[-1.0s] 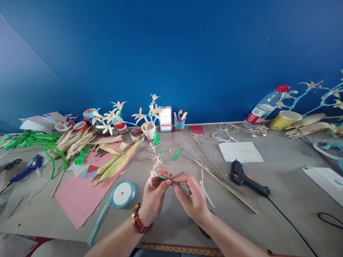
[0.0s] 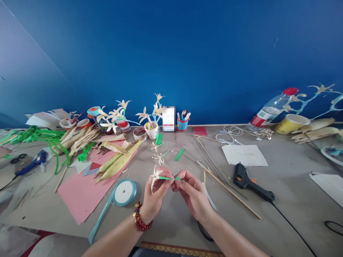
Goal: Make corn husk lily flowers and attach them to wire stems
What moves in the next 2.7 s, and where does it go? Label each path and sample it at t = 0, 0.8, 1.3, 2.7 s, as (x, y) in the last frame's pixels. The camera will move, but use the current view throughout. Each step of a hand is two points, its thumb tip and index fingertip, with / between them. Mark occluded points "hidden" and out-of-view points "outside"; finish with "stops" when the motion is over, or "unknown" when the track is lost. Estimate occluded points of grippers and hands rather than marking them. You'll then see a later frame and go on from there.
corn husk lily with green-wrapped wire stem: (159, 177) (158, 175) (159, 176) (170, 177)
left hand: (171, 180)/(171, 180) (172, 180)/(172, 181) (170, 181)/(172, 182) (176, 189)/(176, 193)
right hand: (177, 181)/(180, 182) (178, 182)/(178, 184) (177, 182)/(179, 184) (256, 192)/(252, 180)

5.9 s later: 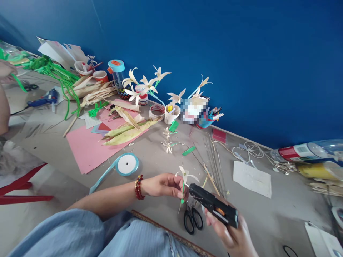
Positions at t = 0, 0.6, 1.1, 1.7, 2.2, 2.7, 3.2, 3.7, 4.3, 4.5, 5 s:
corn husk lily with green-wrapped wire stem: (184, 181) (184, 181) (184, 181) (183, 179) (184, 178) (182, 177) (180, 176) stops
black hot glue gun: (214, 204) (214, 204) (214, 205) (221, 204) (246, 215) (256, 223) stops
left hand: (183, 198)/(181, 195) (183, 198)/(181, 195) (183, 197)/(181, 195) (182, 196)/(181, 194) (184, 196)/(181, 194) (184, 195)/(185, 195) (182, 194)/(177, 193) (179, 193)/(176, 191) (178, 192)/(176, 193) (179, 192)/(176, 192) (183, 193)/(180, 192)
right hand: (212, 209)/(205, 208) (212, 209)/(205, 199) (211, 209)/(204, 202) (216, 209)/(211, 204) (245, 221)/(251, 218) (189, 193)/(190, 187) (186, 185)/(187, 187) (183, 183)/(184, 187) (182, 184)/(183, 184) (183, 183)/(183, 186) (187, 189)/(186, 187)

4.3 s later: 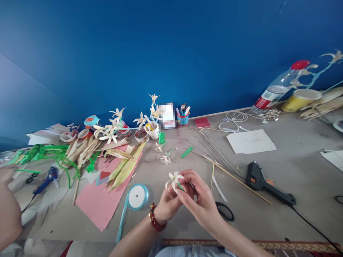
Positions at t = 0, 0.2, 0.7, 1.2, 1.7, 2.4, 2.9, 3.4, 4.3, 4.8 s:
corn husk lily with green-wrapped wire stem: (176, 182) (176, 181) (176, 181) (174, 179) (175, 178) (172, 177) (167, 180) (165, 179) stops
left hand: (185, 197)/(186, 199) (185, 196)/(186, 197) (186, 195)/(188, 195) (183, 195)/(185, 196) (184, 194)/(183, 195) (182, 188)/(182, 190) (175, 193)/(174, 196) (172, 193)/(170, 195) (170, 191)/(169, 194) (171, 196)/(169, 196)
right hand: (180, 188)/(181, 187) (180, 186)/(182, 189) (187, 190)/(184, 188) (183, 187)/(182, 186) (222, 174)/(225, 189) (189, 193)/(188, 194) (238, 182)/(234, 188) (266, 195)/(264, 177) unknown

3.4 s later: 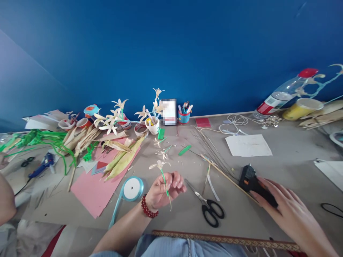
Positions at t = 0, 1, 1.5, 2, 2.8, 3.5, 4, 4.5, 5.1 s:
black hot glue gun: (256, 186) hidden hidden (196, 202) (196, 204) (196, 204) (196, 205) (212, 206) (266, 188)
left hand: (169, 187)/(166, 190) (167, 186)/(165, 188) (168, 190)/(165, 191) (167, 189)/(165, 190) (167, 189)/(164, 191) (167, 190)/(165, 190) (167, 189)/(164, 190) (167, 187)/(164, 187) (175, 188)/(175, 189)

